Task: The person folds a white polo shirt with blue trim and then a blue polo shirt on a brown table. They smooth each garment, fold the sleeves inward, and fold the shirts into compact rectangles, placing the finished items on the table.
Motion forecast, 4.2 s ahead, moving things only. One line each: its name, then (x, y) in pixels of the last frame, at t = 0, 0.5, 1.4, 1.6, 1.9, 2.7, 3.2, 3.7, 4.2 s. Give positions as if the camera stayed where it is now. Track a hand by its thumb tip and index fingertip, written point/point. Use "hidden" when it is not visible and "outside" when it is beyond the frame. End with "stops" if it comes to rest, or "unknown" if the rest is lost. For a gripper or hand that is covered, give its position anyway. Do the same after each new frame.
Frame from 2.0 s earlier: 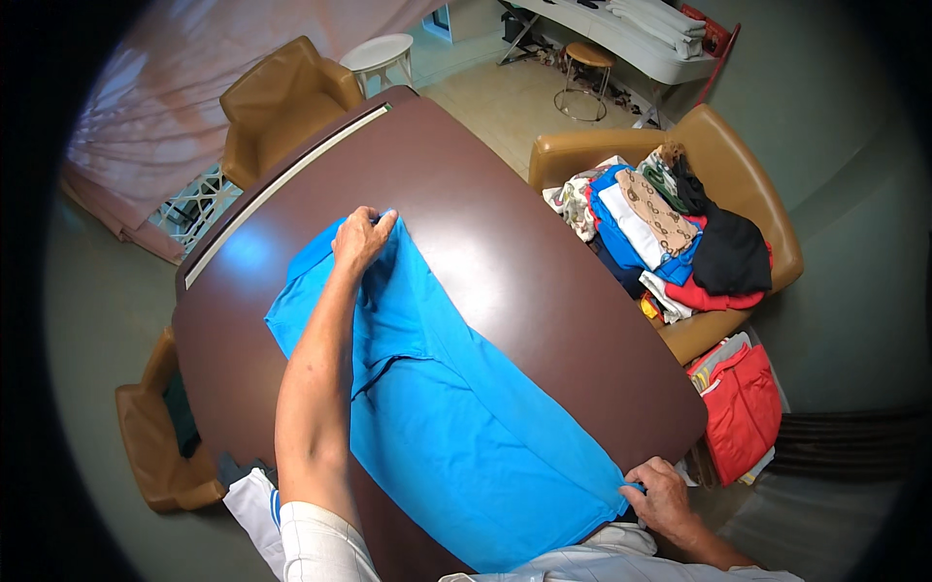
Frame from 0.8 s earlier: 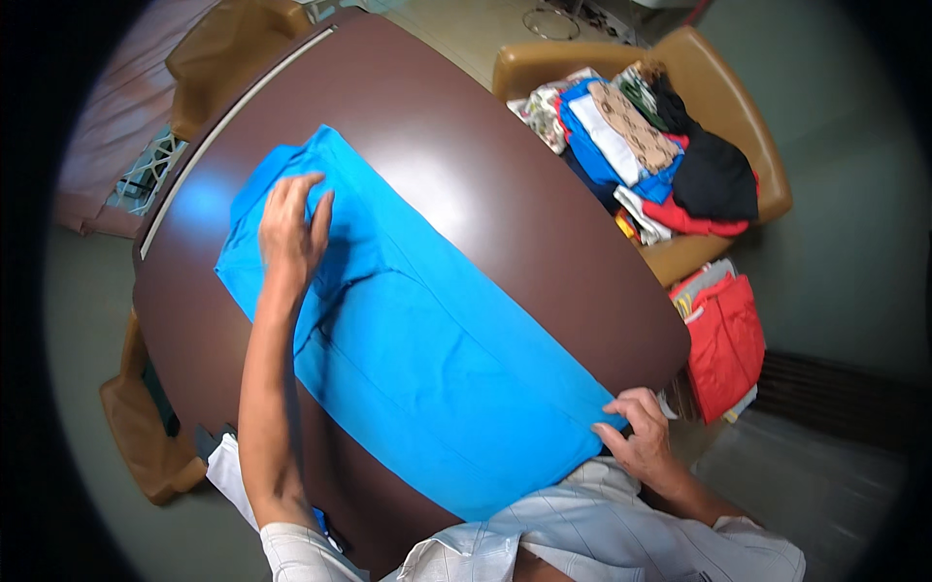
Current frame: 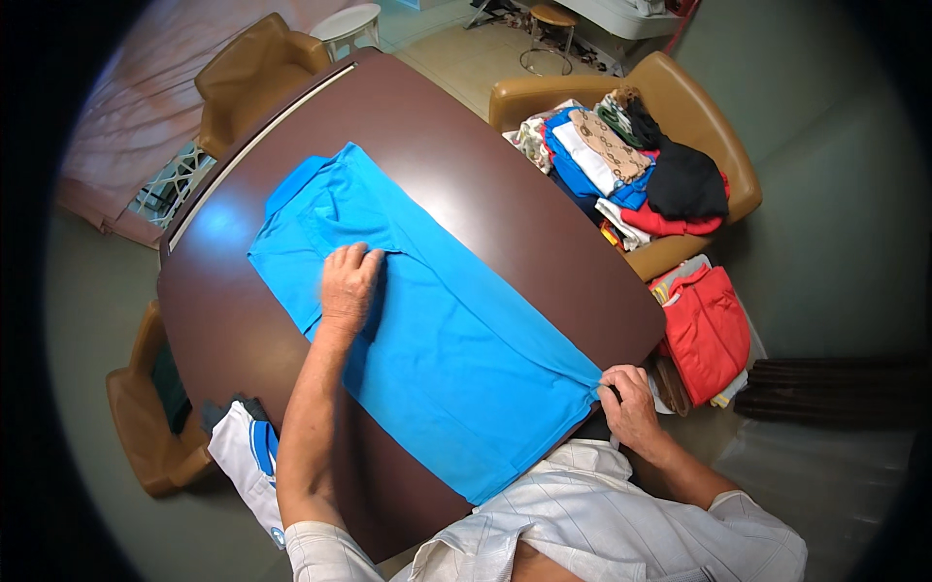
blue polo shirt: (415, 320) (411, 318) (410, 321) (410, 316) (396, 315) (386, 300) (382, 306) (401, 306) (394, 299)
left hand: (371, 268)/(376, 250) (364, 252)/(369, 243) (358, 258)/(363, 248) (361, 261)/(365, 251) (367, 254)/(364, 241) (409, 185)/(387, 159) (324, 202)/(308, 185) (324, 226)/(299, 227) (324, 230)/(316, 233)
right hand: (602, 391)/(604, 384) (608, 384)/(609, 384) (583, 378)/(582, 365) (499, 321)/(481, 303) (436, 292)/(424, 271) (456, 314)/(450, 281) (457, 317)/(451, 280) (396, 235)/(383, 208) (378, 194)/(371, 172)

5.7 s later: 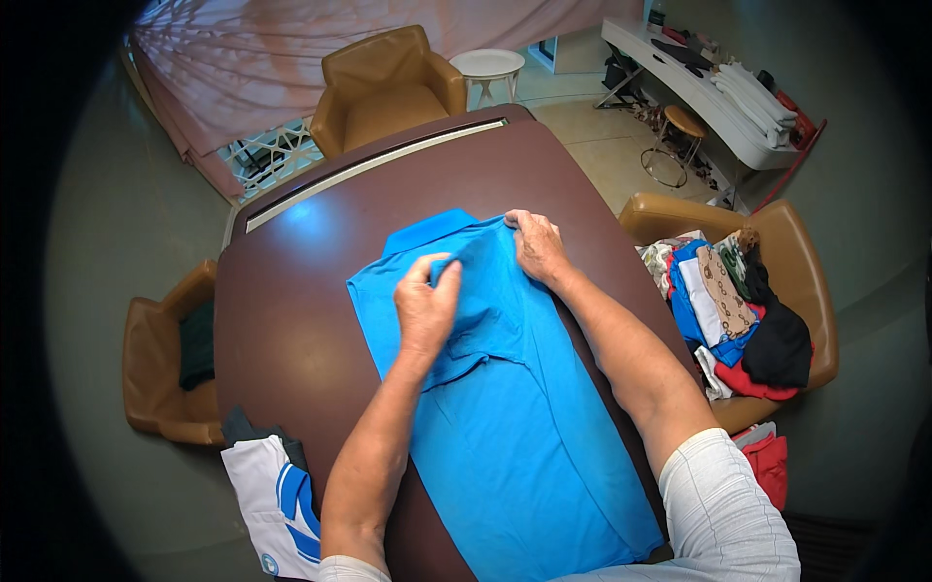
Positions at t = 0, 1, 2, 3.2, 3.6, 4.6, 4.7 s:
blue polo shirt: (485, 393) (487, 397) (495, 405) (498, 422) (482, 436) (484, 415) (484, 413)
left hand: (457, 267)/(452, 259) (545, 335)/(551, 322) (485, 354)/(483, 348) (518, 521)/(504, 489) (488, 537)/(472, 504) (423, 422)/(397, 382) (425, 423)/(398, 382)
right hand: (515, 232)/(508, 215) (511, 239)/(503, 212) (547, 338)/(538, 317) (586, 472)/(589, 446) (568, 494)/(574, 469) (499, 313)/(500, 284) (501, 312)/(501, 284)

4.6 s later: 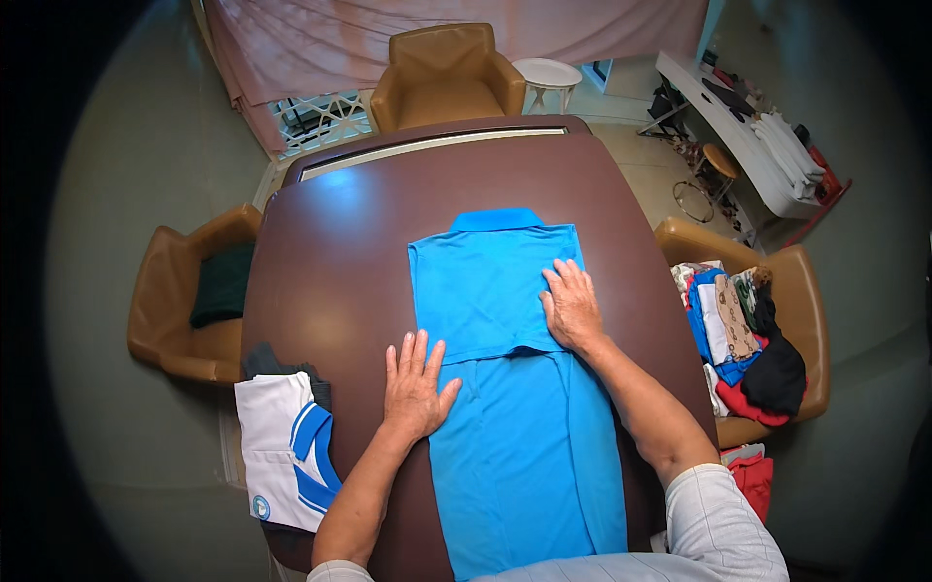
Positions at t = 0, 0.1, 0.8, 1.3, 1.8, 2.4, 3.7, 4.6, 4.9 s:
left hand: (455, 384)/(438, 342) (456, 385)/(439, 342) (455, 394)/(435, 348) (527, 377)/(534, 337) (547, 373)/(548, 324) (538, 395)/(536, 341) (544, 356)/(544, 370) stops
right hand: (542, 297)/(547, 271) (543, 295)/(548, 270) (497, 257)/(508, 228) (494, 256)/(506, 228) (494, 258)/(508, 223) (517, 258)/(522, 227) (588, 407)/(595, 390) (592, 400)/(602, 383) (585, 401)/(595, 380)

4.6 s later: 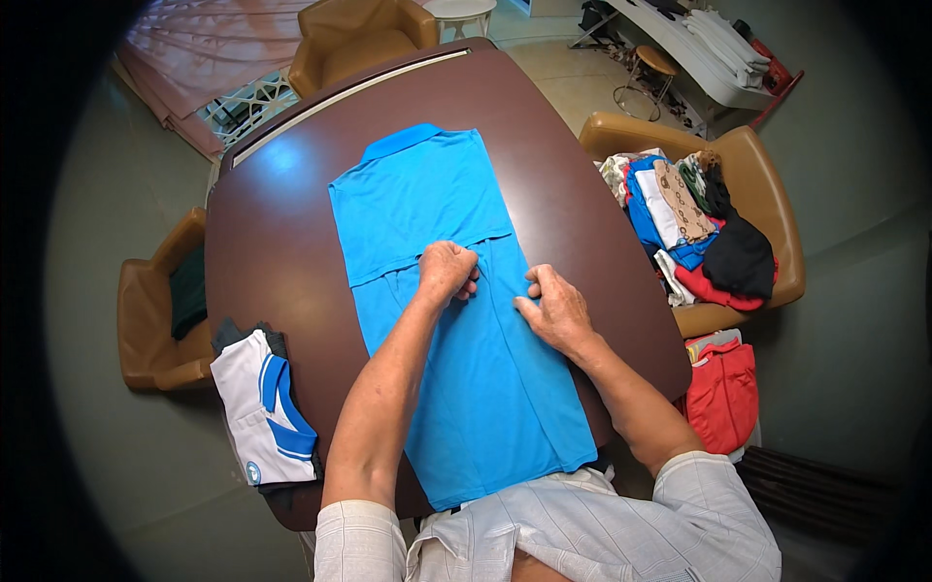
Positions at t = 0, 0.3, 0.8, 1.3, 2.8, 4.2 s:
left hand: (469, 258)/(472, 270) (470, 257)/(473, 270) (472, 259)/(472, 265) (490, 272)/(488, 290) (479, 273)/(480, 283) (485, 288)/(488, 285)
right hand: (526, 295)/(532, 276) (520, 298)/(527, 275) (537, 286)/(531, 275) (535, 287)/(532, 275) (493, 267)/(488, 243) (494, 270)/(489, 245)

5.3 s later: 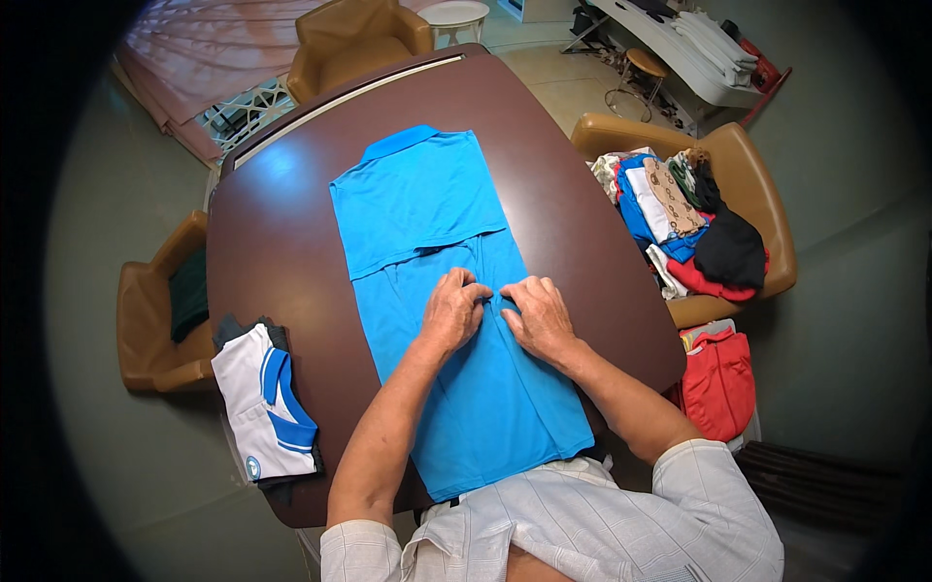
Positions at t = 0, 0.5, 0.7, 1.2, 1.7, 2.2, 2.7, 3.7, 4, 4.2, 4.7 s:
blue polo shirt: (447, 306) (447, 305) (447, 306) (447, 310) (450, 314) (453, 311) (449, 307) (454, 311) (455, 325) stops
left hand: (477, 303)/(486, 292) (486, 301)/(483, 289) (491, 305)/(482, 288) (491, 311)/(482, 289) (534, 332)/(521, 290) (543, 335)/(528, 288) (571, 389)/(564, 333) (523, 455)/(525, 435) (460, 503)/(446, 474) (445, 499)/(441, 477) (439, 485)/(439, 478)
right hand: (507, 313)/(504, 292) (515, 333)/(507, 296) (517, 354)/(511, 310) (542, 406)/(541, 372) (546, 420)/(545, 387) (569, 421)/(571, 388) (493, 298)/(481, 275) (520, 297)/(513, 276) (579, 401)/(576, 383) (586, 451)/(574, 424) (591, 430)/(581, 421)

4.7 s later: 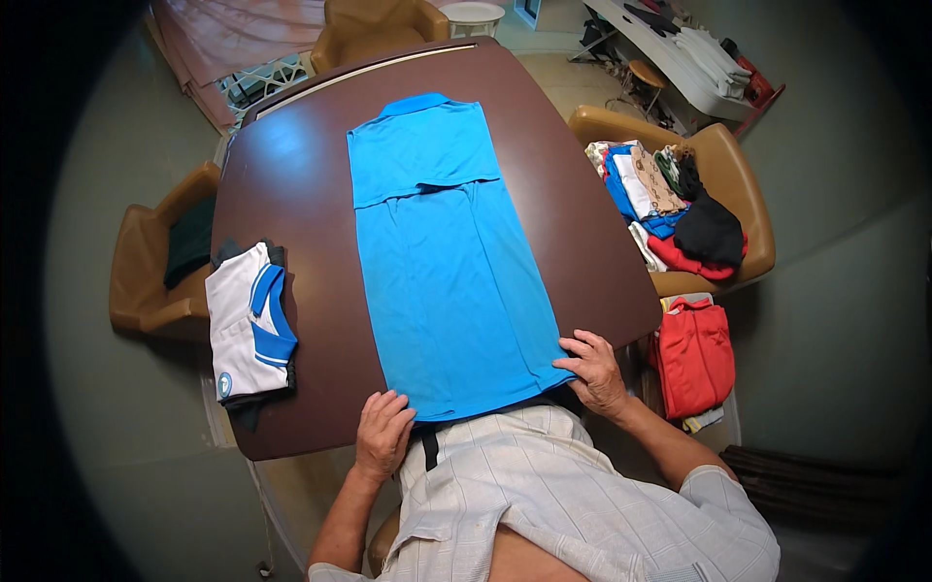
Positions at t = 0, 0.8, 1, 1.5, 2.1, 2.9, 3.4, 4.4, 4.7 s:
blue polo shirt: (444, 250) (434, 214) stops
left hand: (410, 419)/(411, 409) (364, 278)/(367, 281) (362, 282)/(363, 283) (367, 294)/(357, 280) (435, 290)/(436, 269) (423, 284)/(421, 260) (426, 286)/(424, 267) (485, 314)/(487, 303) (484, 313)/(485, 302)
right hand: (568, 377)/(558, 362) (529, 238)/(525, 239) (533, 246)/(536, 238) (534, 257)/(540, 236) (508, 244)/(505, 234) (537, 289)/(542, 268) (555, 285)/(551, 267) (550, 296)/(546, 264) (548, 294)/(545, 263)

